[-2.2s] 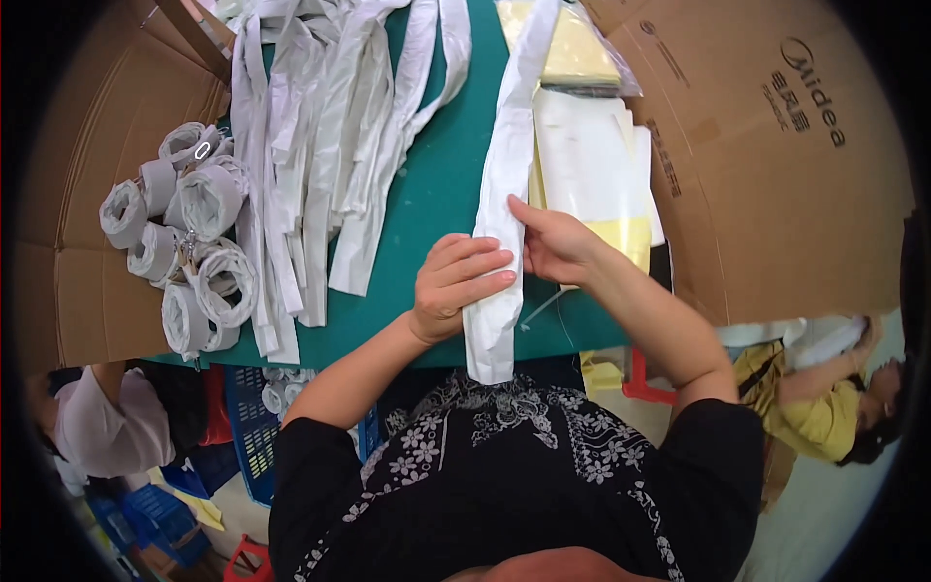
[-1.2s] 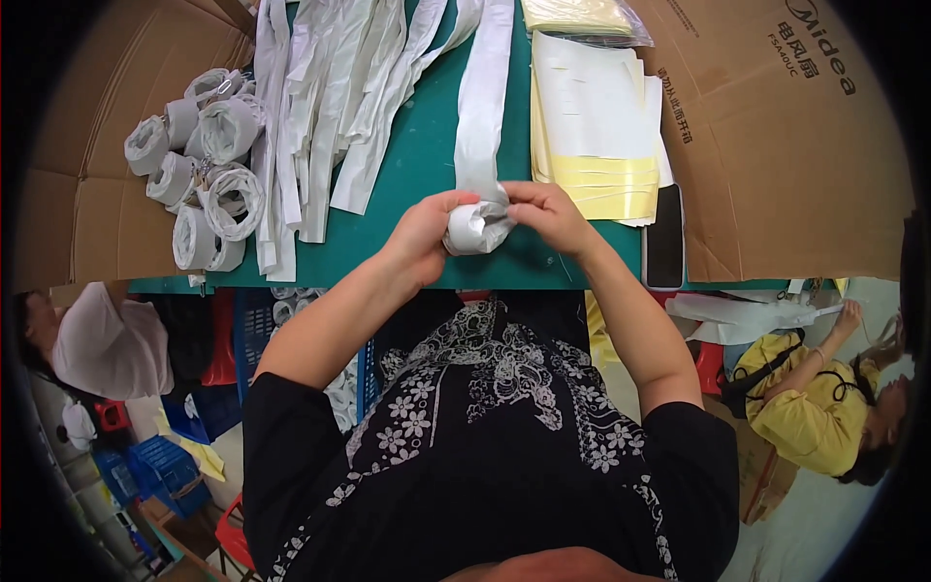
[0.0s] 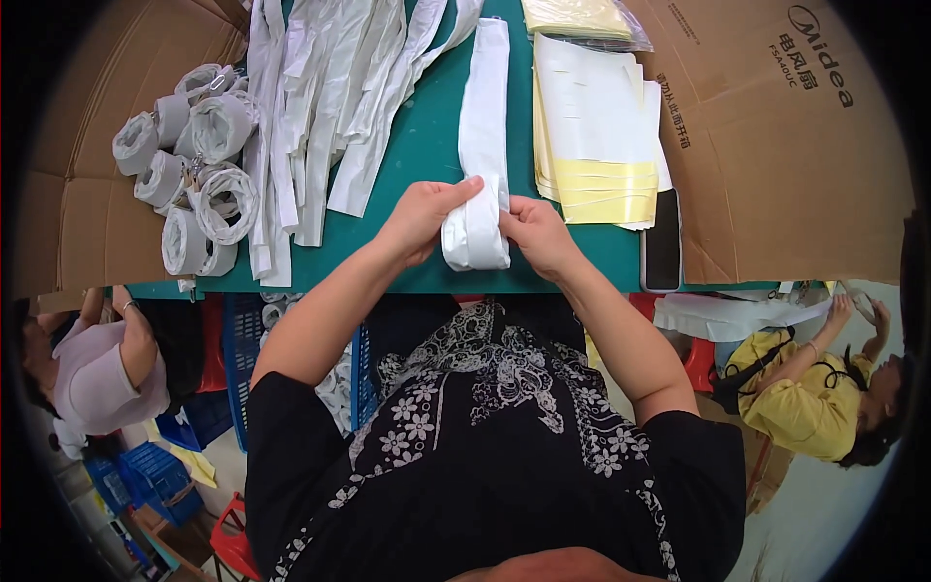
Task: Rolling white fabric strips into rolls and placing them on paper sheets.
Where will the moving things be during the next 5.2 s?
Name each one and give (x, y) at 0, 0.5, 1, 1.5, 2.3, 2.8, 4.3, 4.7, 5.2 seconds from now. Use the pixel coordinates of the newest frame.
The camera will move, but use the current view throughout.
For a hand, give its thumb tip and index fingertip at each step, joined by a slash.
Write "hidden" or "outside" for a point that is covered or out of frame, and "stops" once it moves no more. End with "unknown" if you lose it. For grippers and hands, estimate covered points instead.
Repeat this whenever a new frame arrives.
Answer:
white fabric strap: (479, 204) (496, 216) (483, 212) (486, 222) (603, 200) (673, 166) (574, 149) (540, 160) (508, 143)
small white paper strip: hidden hidden hidden hidden hidden (621, 162) (535, 178) (495, 195) (484, 195)
left hand: (475, 177)/(488, 205) (492, 274)/(492, 250) (478, 199)/(481, 212) (503, 227)/(501, 188) (537, 145)/(533, 169) (609, 172)/(594, 155) (552, 178)/(532, 188) (516, 181)/(490, 183) (498, 204)/(499, 173)
right hand: (486, 217)/(472, 209) (507, 190)/(478, 184) (487, 216)/(481, 172) (509, 173)/(485, 162) (615, 230)/(615, 197) (695, 193)/(687, 172) (577, 180)/(579, 157) (544, 194)/(542, 177) (514, 202)/(524, 170)

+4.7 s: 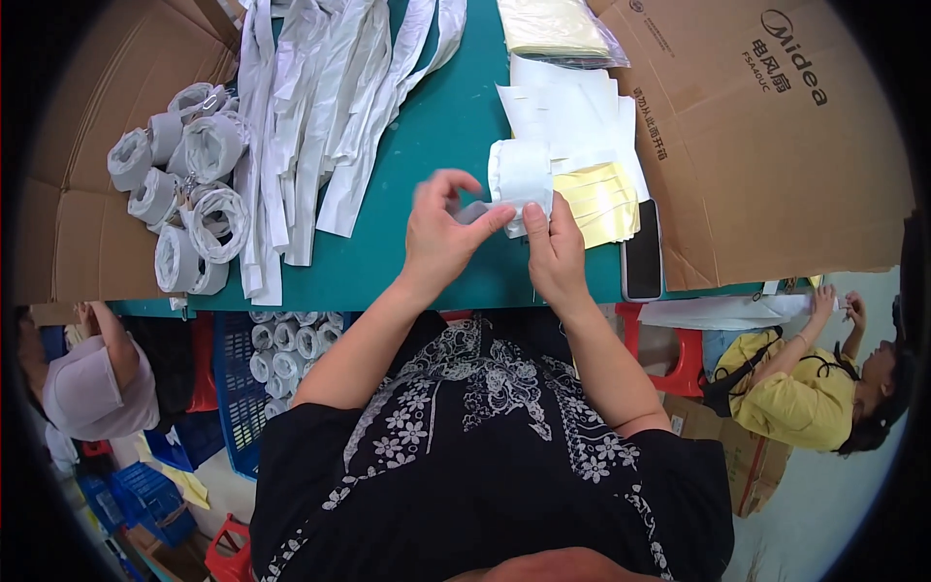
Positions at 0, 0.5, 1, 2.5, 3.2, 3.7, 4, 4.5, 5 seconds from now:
white fabric strap: (519, 178) (489, 163) (430, 194) (453, 210) (461, 235) (454, 258) (444, 244) (328, 194) (179, 149)
small white paper strip: (477, 212) (466, 213) (451, 215) (454, 190) (466, 235) (451, 258) (438, 221) hidden hidden
left hand: (497, 198)/(472, 201) (479, 221)/(480, 192) (438, 276)/(455, 184) (457, 190)/(448, 177) (450, 256)/(468, 226) (437, 269)/(445, 254) (430, 260)/(424, 243) (299, 194)/(288, 170) (171, 135)/(168, 133)
right hand: (524, 211)/(522, 194) (494, 219)/(503, 188) (453, 263)/(462, 190) (465, 253)/(461, 219) (467, 228)/(466, 237) (452, 231)/(458, 247) (436, 221)/(443, 239) (440, 189)/(428, 204) (385, 117)/(400, 138)

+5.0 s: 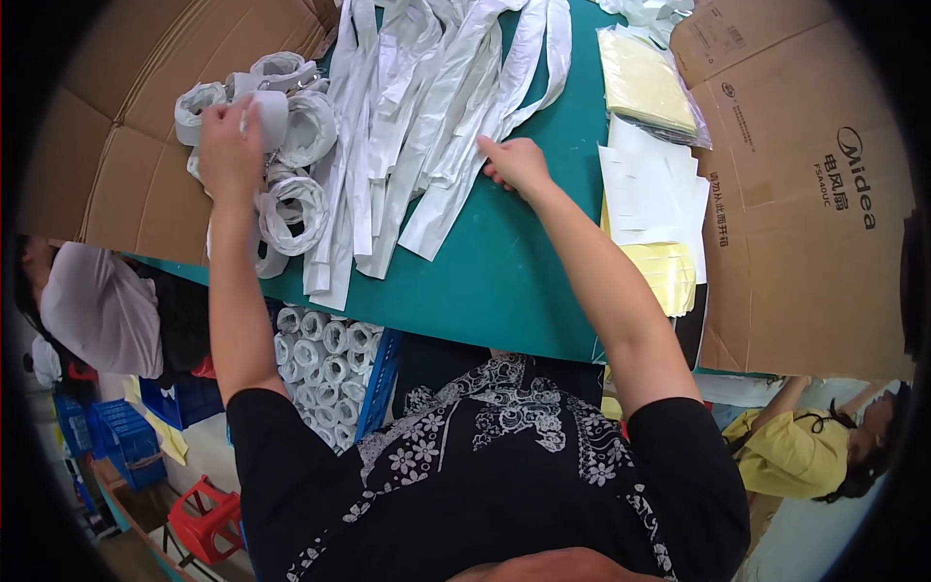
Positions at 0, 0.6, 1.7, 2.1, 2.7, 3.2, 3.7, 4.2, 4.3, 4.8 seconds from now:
white fabric strap: (484, 134) (547, 182) (528, 203) (534, 214) (530, 193) (530, 204) (525, 242) (531, 251) (551, 226) (546, 273)
left hand: (256, 105)/(250, 100) (546, 270)/(543, 261) (527, 266)/(533, 273) (525, 325)/(530, 328) (491, 279)/(506, 258) (520, 275)/(533, 290) (519, 270)/(535, 279) (485, 232)/(521, 262) (500, 283)/(497, 250) (526, 332)/(533, 320)
right hand: (480, 144)/(488, 168) (542, 184)/(537, 190) (516, 204)/(512, 209) (529, 166)/(514, 170) (528, 202)/(521, 206) (528, 222)/(517, 225) (530, 289)/(532, 279) (540, 261)/(542, 272) (554, 244)/(543, 258) (553, 258)/(532, 241)

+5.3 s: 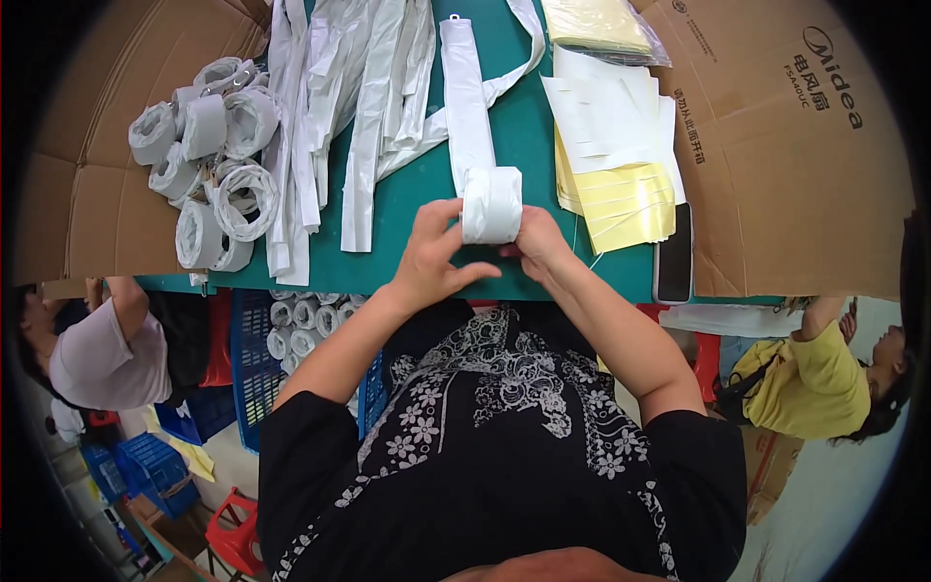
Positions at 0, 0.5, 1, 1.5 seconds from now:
white fabric strap: (487, 192) (491, 216) (502, 205) (493, 221)
left hand: (489, 257)/(484, 220) (494, 280)/(492, 255) (489, 263)/(483, 227) (481, 234)/(485, 229)
right hand: (489, 211)/(479, 215) (491, 215)/(479, 180) (499, 205)/(481, 192) (494, 228)/(492, 179)

